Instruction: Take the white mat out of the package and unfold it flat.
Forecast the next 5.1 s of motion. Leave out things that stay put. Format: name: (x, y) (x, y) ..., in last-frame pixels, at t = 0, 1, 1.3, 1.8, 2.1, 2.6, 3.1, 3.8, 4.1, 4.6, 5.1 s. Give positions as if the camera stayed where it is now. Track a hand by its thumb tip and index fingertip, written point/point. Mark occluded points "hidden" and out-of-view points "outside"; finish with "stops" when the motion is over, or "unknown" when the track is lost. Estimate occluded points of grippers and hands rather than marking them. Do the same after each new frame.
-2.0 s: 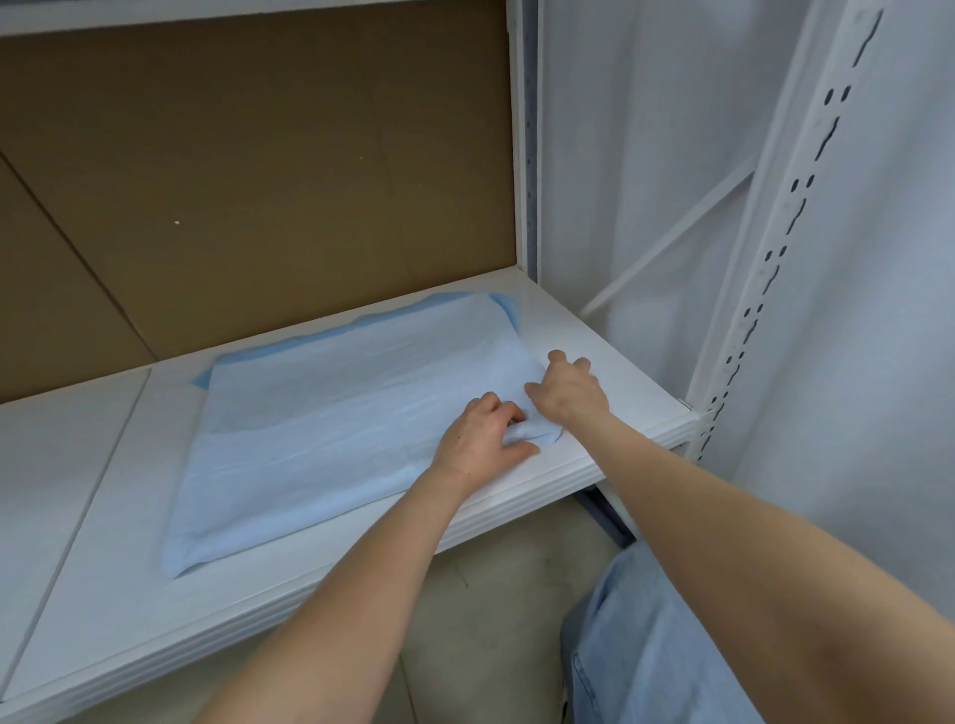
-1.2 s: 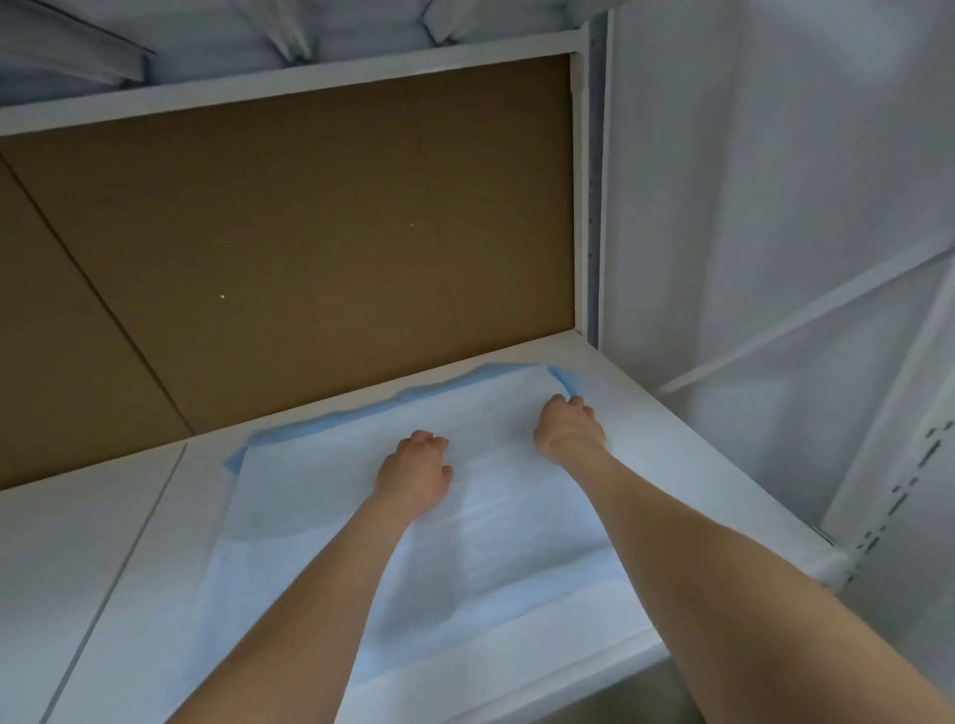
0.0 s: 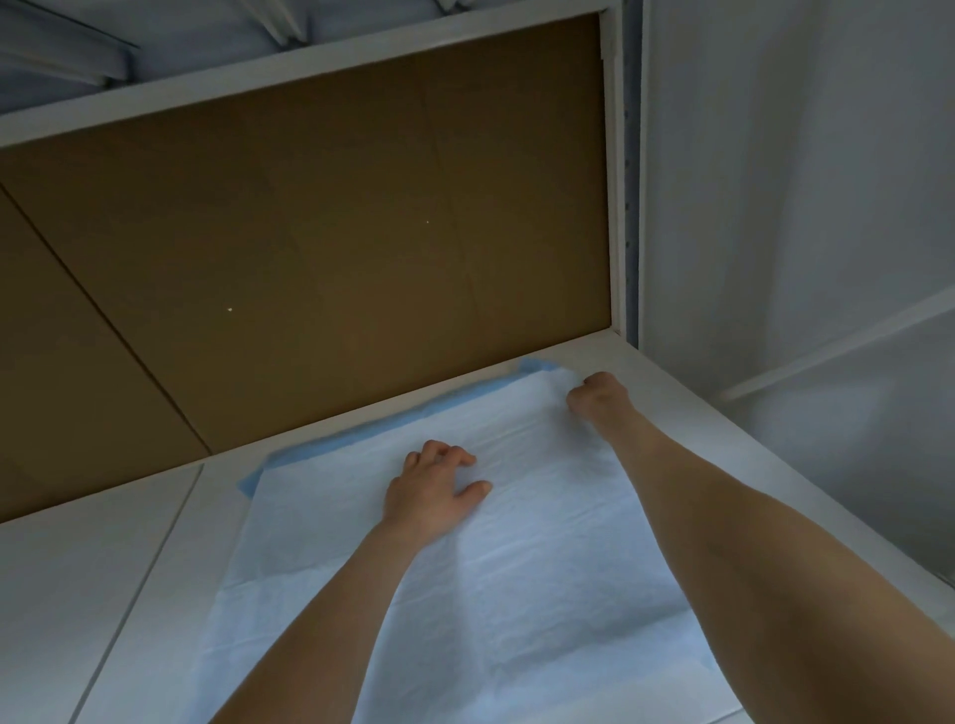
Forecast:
white mat with blue edging: (440, 525) (446, 544) (441, 541) (447, 537) (447, 537) (455, 541) (470, 538) (478, 534) (469, 537) (463, 535) (463, 528)
left hand: (487, 477)/(473, 454) (440, 434)/(429, 408) (436, 433)/(414, 412) (434, 417)/(416, 420) (434, 422)/(417, 429) (401, 430)/(404, 422) (302, 465)/(303, 455) (287, 452)/(286, 457) (295, 464)/(293, 463) (285, 455)/(284, 459) (269, 462)/(276, 466)
right hand: (579, 396)/(584, 395) (509, 401)/(526, 378) (498, 405)/(528, 382) (489, 395)/(534, 389) (492, 397)/(539, 396) (442, 415)/(452, 396) (421, 419)/(411, 422) (427, 416)/(426, 415) (382, 433)/(389, 428) (367, 429)/(383, 427) (366, 441)/(378, 428)

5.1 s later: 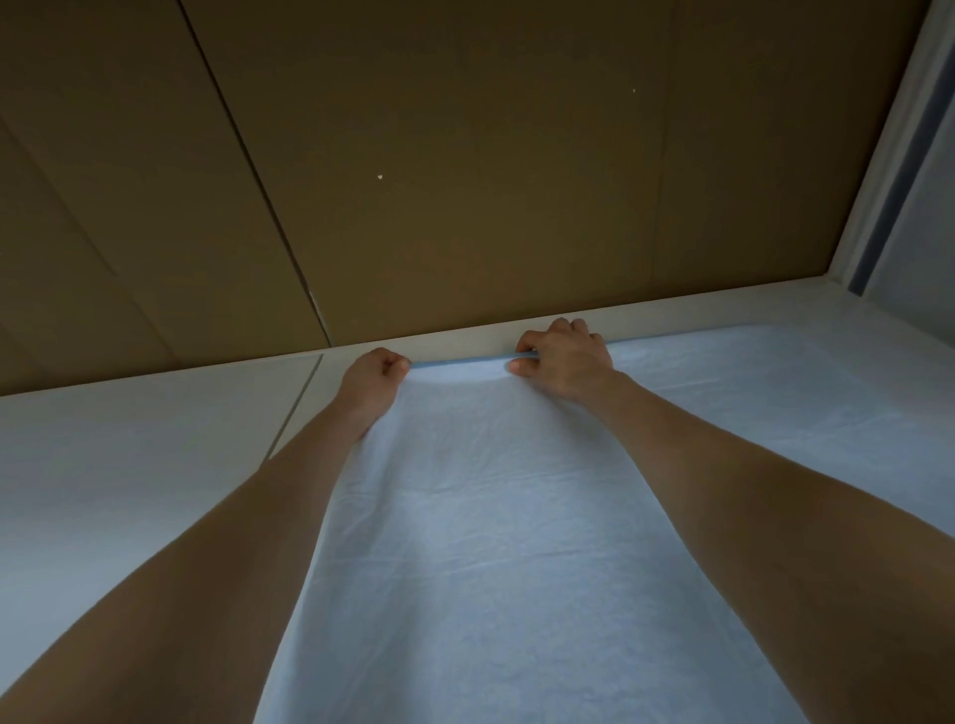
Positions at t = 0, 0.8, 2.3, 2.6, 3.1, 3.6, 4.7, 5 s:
white mat with blue edging: (612, 481) (611, 484) (609, 502) (621, 522) (641, 544) (647, 571) (634, 562) (629, 551)
left hand: (400, 361)/(402, 368) (382, 382)/(374, 379) (338, 599)/(313, 597) (352, 592)/(330, 543) outside/(671, 716) outside/(874, 639) outside/(935, 635) outside/(937, 546)
right hand: (511, 357)/(519, 347) (547, 366)/(554, 333) (678, 607)/(684, 538) outside/(710, 604) (866, 721)/(784, 645) outside outside outside

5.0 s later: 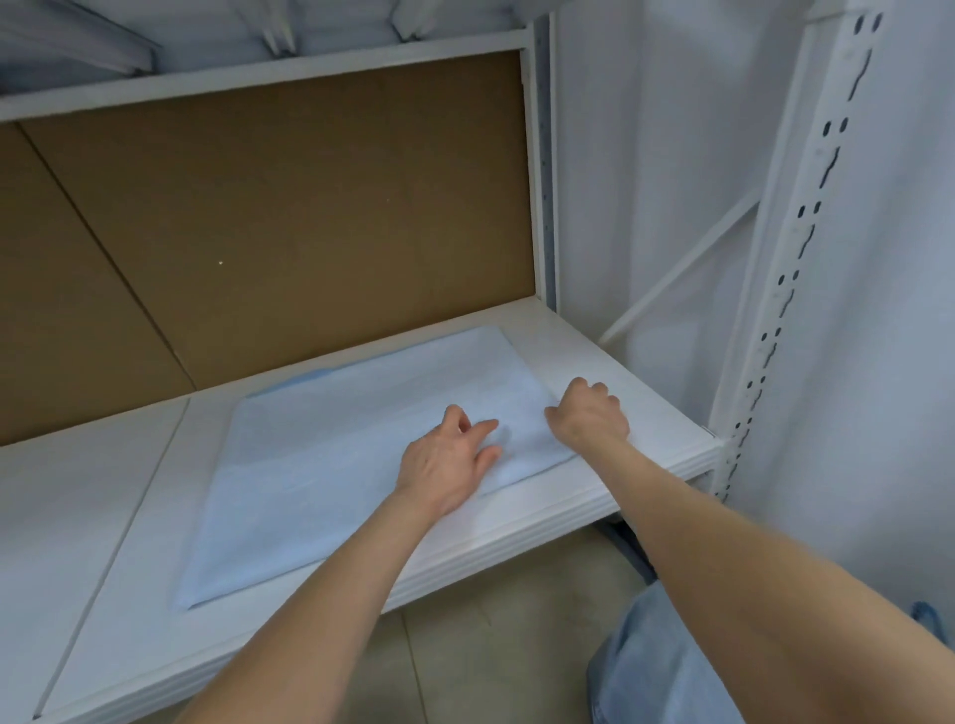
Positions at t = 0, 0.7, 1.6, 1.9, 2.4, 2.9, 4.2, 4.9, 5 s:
white mat with blue edging: (380, 451) (393, 436) (403, 433) (401, 424) (396, 419) (389, 425) stops
left hand: (497, 440)/(494, 412) (297, 438)/(293, 417) (281, 391)/(283, 377) (289, 392)/(287, 385) (290, 386)/(287, 379) (313, 401)/(300, 381) (317, 411)/(303, 393) (414, 379)/(404, 357) (421, 379)/(411, 358)
right hand: (557, 404)/(577, 394) (519, 397)/(523, 374) (332, 379)/(334, 364) (319, 376)/(326, 367) (316, 377)/(331, 364) (319, 399)/(331, 373) (324, 408)/(333, 383) (423, 373)/(428, 344) (428, 372)/(435, 345)

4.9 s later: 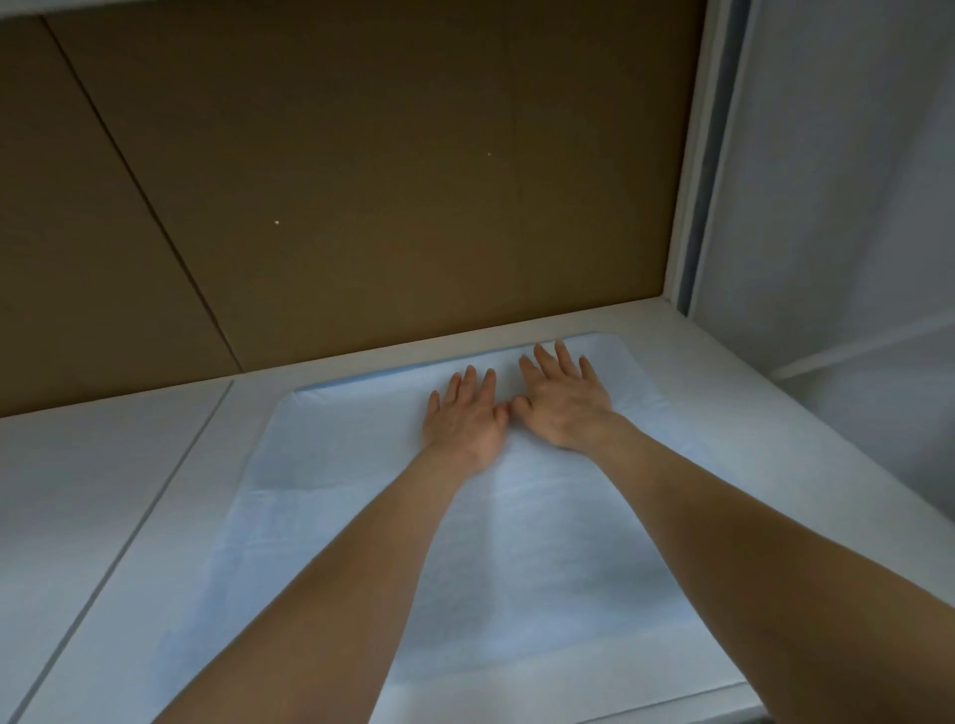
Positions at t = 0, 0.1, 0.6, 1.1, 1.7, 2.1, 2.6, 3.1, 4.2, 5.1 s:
left hand: (501, 399)/(489, 366) (510, 400)/(498, 367) (518, 404)/(506, 375) (519, 405)/(506, 377) (514, 412)/(504, 383) (515, 412)/(505, 383) (466, 432)/(454, 394) (359, 506)/(347, 460) (361, 526)/(351, 478) (361, 510)/(352, 464)
right hand: (514, 393)/(523, 351) (521, 392)/(532, 354) (528, 401)/(537, 367) (529, 401)/(536, 368) (533, 403)/(538, 370) (531, 403)/(537, 370) (496, 413)/(507, 375) (372, 511)/(389, 451) (375, 528)/(391, 472) (380, 515)/(396, 461)

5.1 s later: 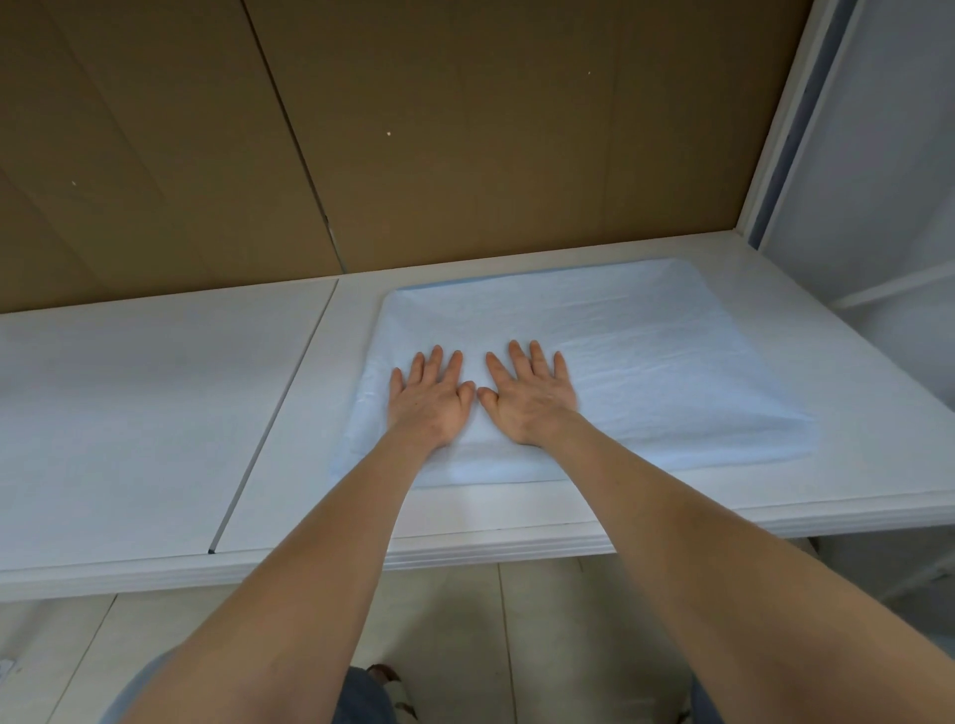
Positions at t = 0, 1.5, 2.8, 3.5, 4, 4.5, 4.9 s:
left hand: (465, 380)/(454, 348) (620, 359)/(609, 325) (618, 360)/(607, 332) (548, 354)/(536, 324) (548, 354)/(535, 326) (532, 338)/(518, 312) (527, 347)/(513, 321)
right hand: (482, 384)/(491, 347) (628, 361)/(635, 325) (631, 359)/(636, 329) (580, 353)/(582, 320) (579, 355)/(583, 321) (565, 333)/(572, 299) (552, 344)/(558, 314)

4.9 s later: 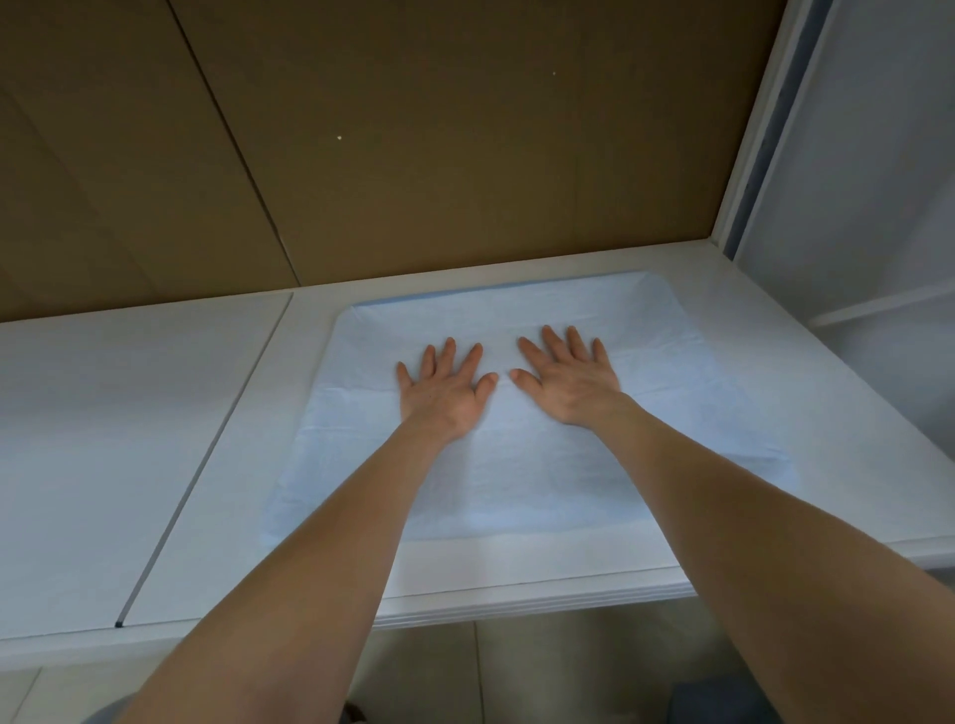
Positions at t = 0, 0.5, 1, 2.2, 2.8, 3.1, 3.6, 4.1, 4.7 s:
white mat with blue edging: (515, 388) (515, 388) (515, 388) (515, 388) (515, 415) (515, 417) (512, 404) stops
left hand: (489, 372)/(475, 341) (489, 372)/(475, 341) (503, 391)/(489, 355) (494, 396)/(482, 358) (488, 502)/(477, 481) (462, 507)/(470, 480) (439, 508)/(458, 470) (379, 465)/(376, 432) (290, 468)/(309, 428)
right hand: (515, 368)/(524, 333) (515, 367)/(524, 332) (525, 387)/(531, 350) (526, 392)/(530, 353) (520, 515)/(530, 479) (537, 499)/(524, 480) (571, 493)/(546, 472) (561, 488)/(565, 455) (586, 488)/(563, 471)

